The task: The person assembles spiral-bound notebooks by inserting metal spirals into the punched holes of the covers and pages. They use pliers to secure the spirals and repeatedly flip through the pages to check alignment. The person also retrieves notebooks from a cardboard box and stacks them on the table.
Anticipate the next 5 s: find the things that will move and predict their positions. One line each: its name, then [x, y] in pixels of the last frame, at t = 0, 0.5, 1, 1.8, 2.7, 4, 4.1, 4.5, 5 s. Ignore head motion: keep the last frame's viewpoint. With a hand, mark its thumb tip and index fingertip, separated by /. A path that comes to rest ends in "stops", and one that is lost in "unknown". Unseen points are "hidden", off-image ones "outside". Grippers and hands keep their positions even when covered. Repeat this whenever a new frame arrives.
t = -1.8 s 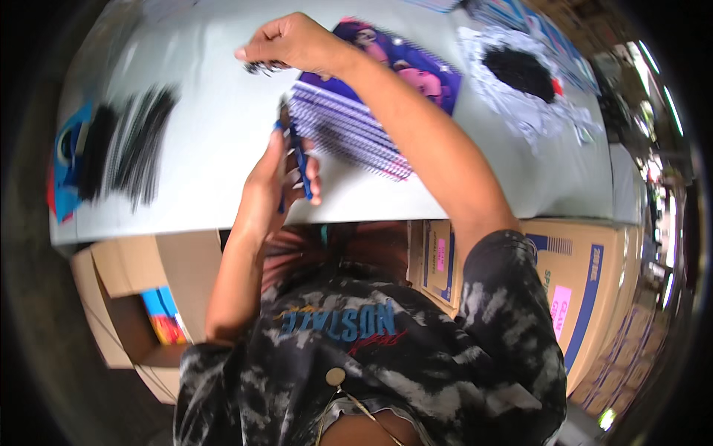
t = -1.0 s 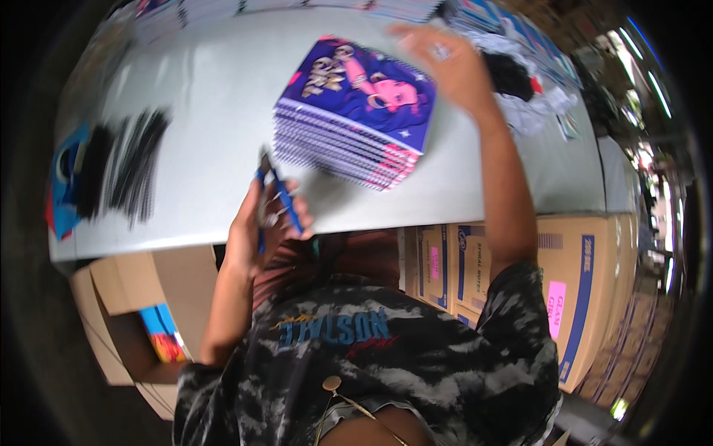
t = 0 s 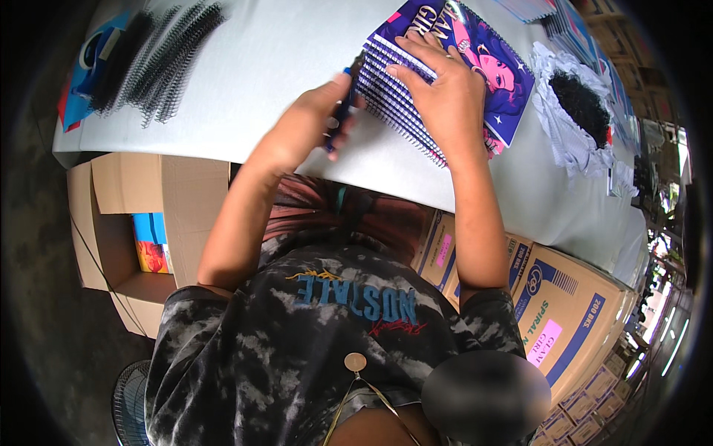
blue-handled pliers: [345, 95] [348, 85] [342, 90] [340, 101] [336, 106] [318, 123] [324, 110] [254, 71] [236, 69]
stack of purple spiral notebooks: [446, 78] [445, 76] [442, 78] [441, 82] [439, 84] [443, 84] [443, 83] [435, 66] [450, 73]
left hand: [347, 83]/[357, 107] [354, 90]/[336, 104] [351, 96]/[329, 108] [349, 108]/[325, 118] [344, 110]/[312, 119] [317, 90]/[341, 126] [331, 103]/[316, 131] [263, 92]/[238, 68] [352, 75]/[358, 56]
right hand: [393, 67]/[403, 41] [392, 72]/[405, 38] [382, 83]/[397, 27] [388, 95]/[401, 28] [380, 96]/[401, 30] [372, 101]/[399, 30] [373, 103]/[397, 30] [437, 35]/outside [505, 59]/[464, 60]

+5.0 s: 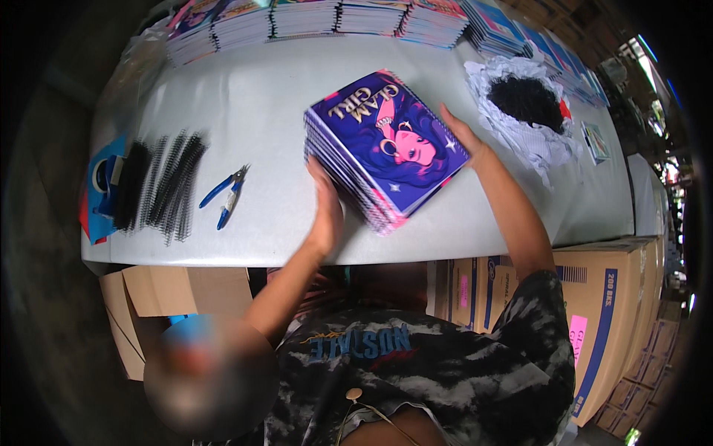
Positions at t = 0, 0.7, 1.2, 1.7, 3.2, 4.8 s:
stack of purple spiral notebooks: [385, 147] [394, 159] [430, 103] [454, 55] [449, 46] [449, 46]
blue sheet: [185, 326] [185, 326] [185, 326] [185, 326] [185, 326] [76, 226]
left hand: [312, 180]/[318, 156] [319, 169]/[319, 152] [395, 117]/[376, 100] [427, 52]/[409, 52] [176, 168]/[157, 155] [53, 265]/[56, 256]
right hand: [436, 104]/[405, 121] [456, 177]/[432, 150] [436, 163]/[450, 145] [460, 106]/[479, 97] [287, 180]/[294, 141] [94, 181]/[99, 182]

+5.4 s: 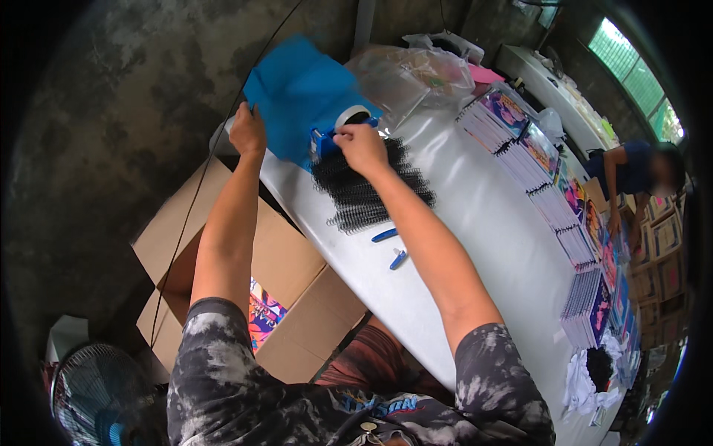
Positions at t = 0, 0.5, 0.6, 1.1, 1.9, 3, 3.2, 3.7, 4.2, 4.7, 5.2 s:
blue sheet: [301, 100] [293, 114] [296, 116] [300, 128] stops
blue tape dispenser: [340, 132] [348, 105] [342, 99] [320, 129] stops
open cardboard box: [251, 284] [251, 284] [251, 284] [251, 284] [228, 292] [246, 277] stops
stack of orange unbound notebooks: hidden hidden hidden [216, 291] [222, 297] [222, 295] [215, 298] [212, 293] [397, 302] [480, 278] [480, 279]
left hand: [259, 103]/[249, 104] [269, 125]/[260, 121] [274, 130]/[258, 126] [221, 300]/[214, 301] [222, 282]/[224, 284] [219, 291]/[216, 290] [219, 288]/[212, 286] [174, 300]/[188, 286] [319, 279]/[331, 274] [230, 284]/[219, 284] [234, 286]/[223, 285]
right hand: [335, 137]/[342, 129] [337, 108]/[348, 110] [329, 107]/[340, 107] [291, 204]/[286, 181] [314, 233]/[304, 212] [307, 230]/[296, 211] [303, 229]/[295, 211] [280, 271]/[298, 229] [445, 323]/[427, 305] [518, 295]/[507, 282] [523, 298]/[512, 288]

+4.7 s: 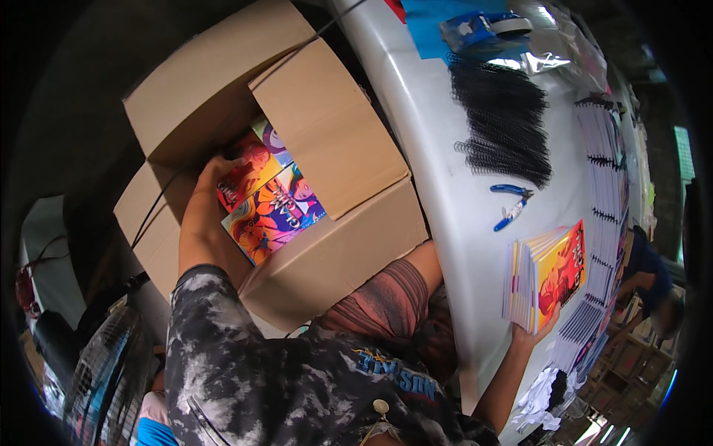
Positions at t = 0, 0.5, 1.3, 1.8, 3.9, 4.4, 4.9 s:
stack of orange unbound notebooks: [548, 277] [547, 277] [551, 279] [558, 260] [550, 232] stops
stack of orange unbound notebooks: [245, 169] [246, 170] [239, 171] [227, 166] [552, 216] stops
orange notebook with blue back: hidden hidden hidden hidden [579, 168] [543, 260] [486, 309]
left hand: [244, 162]/[229, 158] [248, 164]/[233, 159] [239, 165]/[229, 156] [222, 157]/[205, 152] [547, 187]/[564, 173] [509, 286]/[517, 282] [464, 278]/[479, 269]
right hand: [558, 304]/[551, 283] [561, 309]/[552, 290] [556, 305]/[549, 281] [556, 277]/[549, 260] outside [514, 297]/[536, 288] [482, 329]/[487, 325]

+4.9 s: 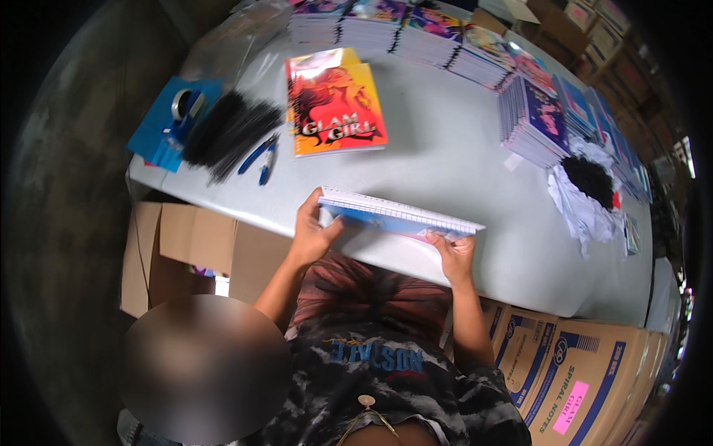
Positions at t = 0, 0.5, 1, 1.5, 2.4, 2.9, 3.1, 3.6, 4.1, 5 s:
orange notebook with blue back: [399, 219] [391, 211] [392, 204] [392, 199] [390, 205] [388, 211] [383, 214] [365, 236] [370, 246] [369, 257]
black spiral coil: hidden hidden [245, 131] [313, 164] [320, 176] [313, 172] [323, 179] [310, 192] [314, 204] [329, 224]
left hand: [346, 221]/[346, 202] [249, 131]/[239, 127] [252, 120]/[244, 120] [313, 159]/[319, 160] [320, 168]/[317, 184] [322, 180]/[319, 172] [320, 188]/[325, 164] [331, 237]/[295, 172] [344, 271]/[310, 195] [363, 279]/[358, 223]
right hand: [422, 237]/[423, 228] [422, 228]/[421, 212] [427, 216]/[427, 196] [426, 213]/[425, 194] [424, 221]/[423, 202] [420, 224]/[417, 209] [415, 229]/[411, 212] [398, 246]/[393, 226] [385, 254]/[382, 233] [374, 248]/[367, 229]

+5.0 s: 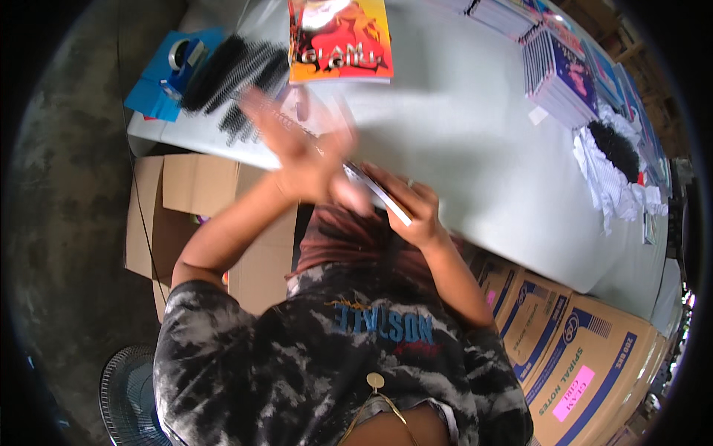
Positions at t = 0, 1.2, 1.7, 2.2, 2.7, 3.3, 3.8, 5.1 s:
orange notebook with blue back: [373, 192] [445, 198] [450, 183] [470, 141] [472, 136] stops
black spiral coil: [329, 154] [451, 141] [485, 156] [494, 126] [494, 116] stops
orange notebook with blue back: hidden [352, 36] [352, 36] [348, 32] [353, 70] [403, 150] [398, 157] [398, 147]
black spiral coil: hidden hidden hidden hidden hidden hidden [251, 75] [294, 102]
left hand: [368, 220]/[363, 155] [443, 126]/[447, 117] [444, 128]/[451, 123] [369, 79]/[362, 36] [345, 125]/[355, 115] [353, 156]/[362, 139] [274, 74]/[260, 72] [322, 91]/[319, 95]
right hand: [382, 186]/[373, 163] [455, 148]/[452, 150] [458, 146]/[468, 140] [432, 162]/[465, 121] [409, 187]/[434, 134] [437, 174]/[444, 159] [435, 169]/[435, 148] [437, 170]/[435, 150]

